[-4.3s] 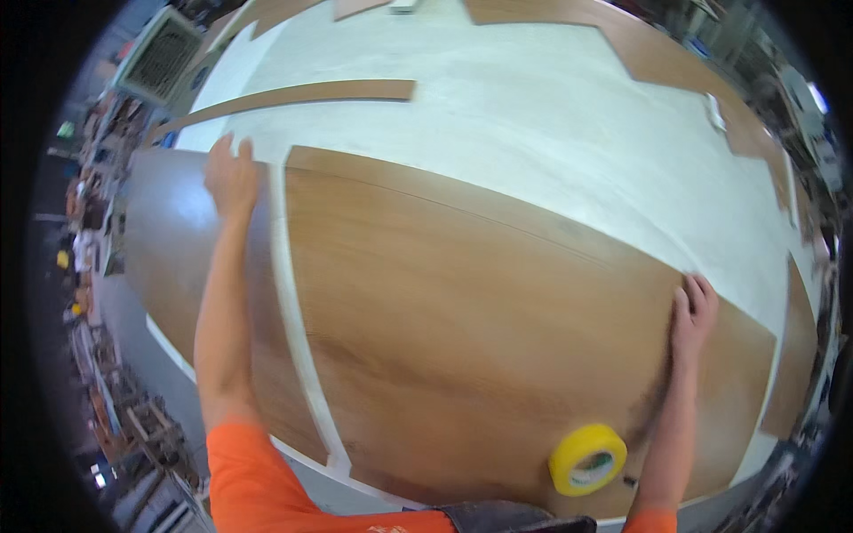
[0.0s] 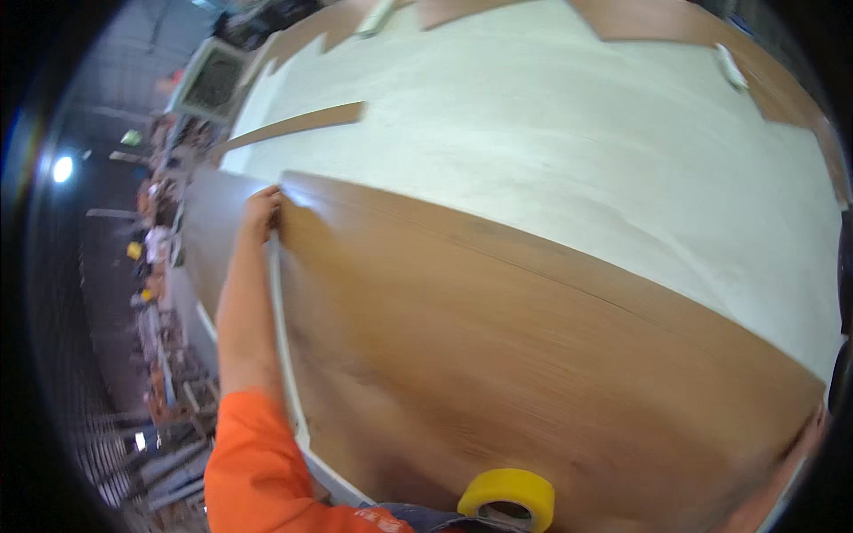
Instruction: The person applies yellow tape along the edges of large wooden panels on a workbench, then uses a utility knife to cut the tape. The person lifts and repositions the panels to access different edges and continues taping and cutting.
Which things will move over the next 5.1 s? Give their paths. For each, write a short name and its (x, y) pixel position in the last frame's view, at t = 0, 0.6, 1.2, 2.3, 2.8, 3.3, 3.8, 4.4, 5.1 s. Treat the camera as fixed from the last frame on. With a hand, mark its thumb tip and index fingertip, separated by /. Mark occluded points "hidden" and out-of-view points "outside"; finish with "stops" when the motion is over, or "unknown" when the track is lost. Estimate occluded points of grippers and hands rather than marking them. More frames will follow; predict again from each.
yellow tape roll: (508, 502) (508, 502) (508, 502) outside outside outside outside (328, 493) (745, 371)
left hand: (275, 204)/(279, 193) (212, 254)/(213, 244) (342, 490)/(337, 474) (369, 529)/(377, 497) outside outside outside (260, 416)/(261, 417) (269, 228)/(269, 231)

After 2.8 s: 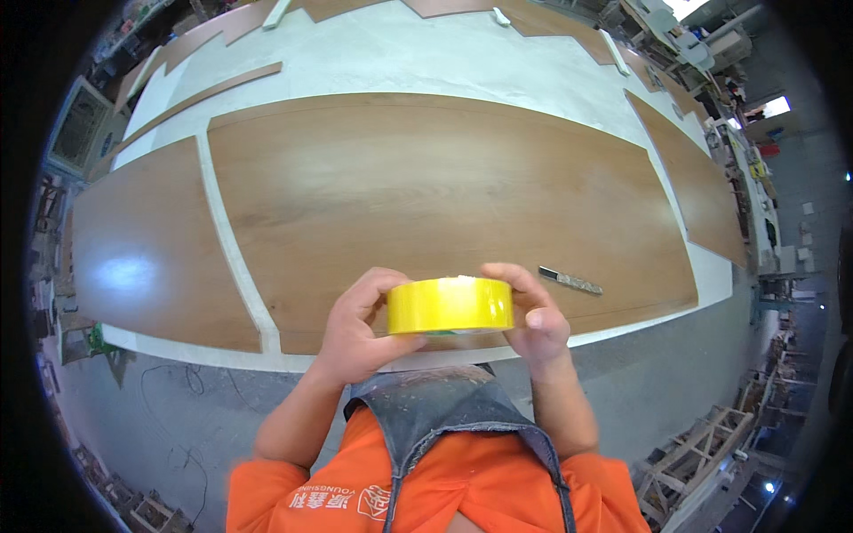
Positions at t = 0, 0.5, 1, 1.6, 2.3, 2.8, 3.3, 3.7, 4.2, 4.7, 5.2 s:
yellow tape roll: (450, 306) (434, 341) (345, 289) (318, 238) (548, 111) (547, 113) (544, 113) (538, 114) (527, 109) (518, 109) (518, 110)
left hand: (420, 339)/(415, 292) (414, 373)/(395, 331) (340, 324)/(312, 276) (244, 193)/(241, 199) (203, 141)/(201, 145) (204, 141)/(203, 146) (203, 143)/(202, 147) (199, 146)/(198, 153) (191, 155)/(192, 160) (191, 154)/(189, 161) (204, 141)/(185, 143)
right hand: (532, 320)/(481, 272) (491, 332)/(460, 310) (359, 283)/(357, 280) (336, 241)/(336, 230) (561, 110)/(561, 113) (556, 113)/(556, 113) (551, 113)/(553, 114) (543, 115)/(551, 116) (523, 108)/(537, 109) (506, 107)/(527, 107) (513, 107)/(531, 106)

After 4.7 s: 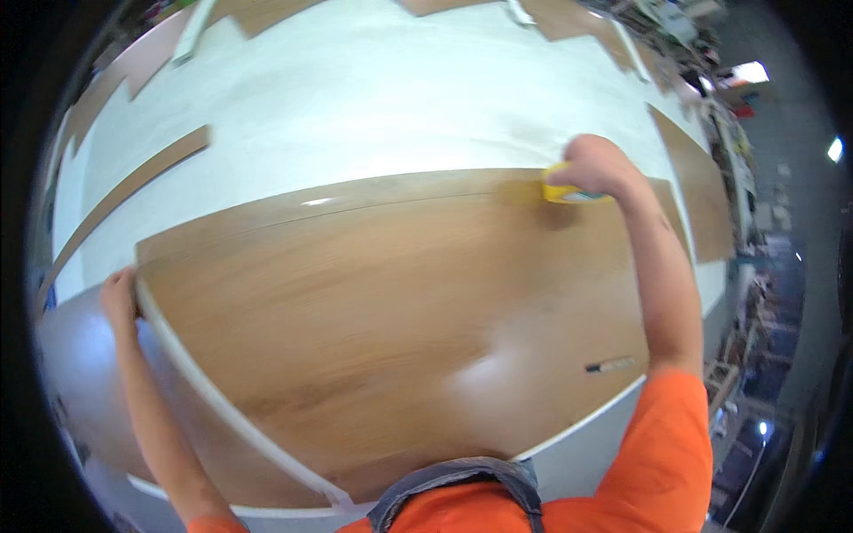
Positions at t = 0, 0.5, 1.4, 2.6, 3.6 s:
yellow tape roll: (570, 185) (570, 185) (574, 185) (587, 188) (676, 176)
left hand: (125, 271)/(126, 274) (133, 270)/(112, 275) (189, 191)/(159, 182) (345, 148)/(297, 144) (307, 179)/(255, 199)
right hand: (553, 178)/(576, 174) (560, 177)/(580, 173) (567, 174)/(584, 173) (591, 172)/(588, 180) (676, 181)/(675, 175)

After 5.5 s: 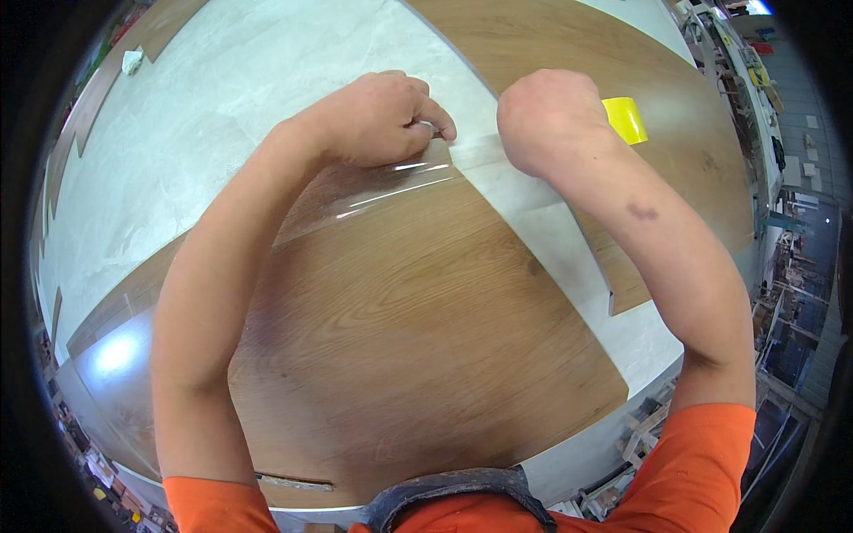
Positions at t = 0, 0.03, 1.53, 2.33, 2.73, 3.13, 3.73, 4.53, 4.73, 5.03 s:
yellow tape roll: (622, 121) (622, 122) (623, 122) (638, 120) (648, 114) (588, 160) (522, 127) (566, 110) stops
left hand: (419, 132)/(440, 136) (423, 132)/(439, 135) (452, 142)/(436, 135) (432, 114)/(389, 86) (151, 206)/(130, 203) (97, 259)/(90, 267) (390, 109)/(340, 76) (517, 79)/(494, 51) (550, 97)/(532, 80) (557, 100)/(538, 85)
right hand: (539, 131)/(539, 135) (538, 131)/(538, 136) (538, 129)/(537, 135) (545, 133)/(555, 131) (550, 137)/(574, 131) (574, 147)/(596, 124) (520, 125)/(547, 108) (434, 450)/(439, 440) (469, 456)/(471, 446) (460, 464)/(464, 452)

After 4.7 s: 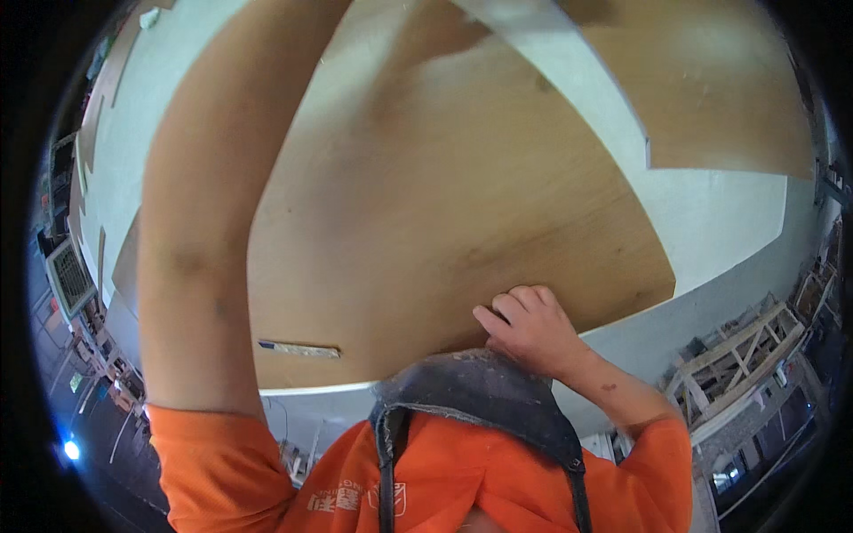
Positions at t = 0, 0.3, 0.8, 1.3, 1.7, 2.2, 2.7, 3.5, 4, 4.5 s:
yellow tape roll: outside outside outside outside outside outside outside outside (438, 143) (354, 286)
utility knife: (300, 349) (300, 349) (267, 347) (464, 30) (458, 17) (456, 18) (461, 15) (498, 113) (565, 362) (347, 431)
left hand: outside outside outside outside outside outside outside outside (407, 201)/(423, 165) (346, 309)/(319, 279)
right hand: (492, 333)/(494, 320) (479, 341)/(486, 325) (307, 351)/(305, 342) (471, 130)/(466, 103) (470, 88)/(482, 41) (479, 88)/(481, 43) (472, 83)/(483, 39) (522, 204)/(520, 141) (602, 393)/(561, 344) (392, 408)/(380, 397)

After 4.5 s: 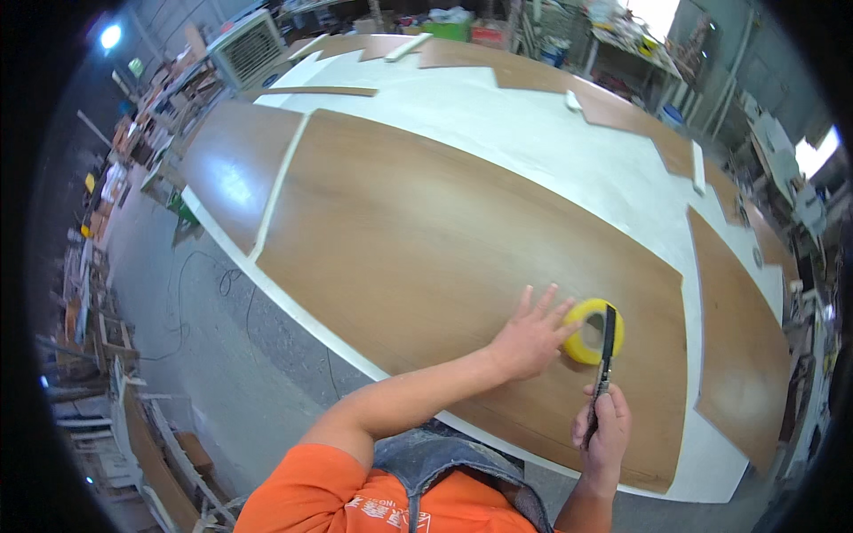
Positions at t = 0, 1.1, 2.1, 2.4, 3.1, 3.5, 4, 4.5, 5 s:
utility knife: (602, 373) (315, 219) (314, 123) (320, 121) (318, 130) (324, 133) (370, 77) (307, 181) (278, 263)
left hand: (547, 349)/(566, 320) (278, 144)/(288, 140) (322, 120)/(315, 121) (322, 119)/(315, 120) (322, 119)/(314, 120) (321, 119)/(317, 122) (320, 119)/(318, 122) (326, 110)/(329, 114) (325, 129)/(330, 116)
right hand: (599, 392)/(583, 388) (305, 230)/(310, 231) (307, 130)/(313, 134) (311, 131)/(316, 135) (311, 138)/(319, 133) (336, 122)/(333, 123) (370, 77)/(371, 73) (299, 188)/(309, 178) (269, 266)/(282, 262)

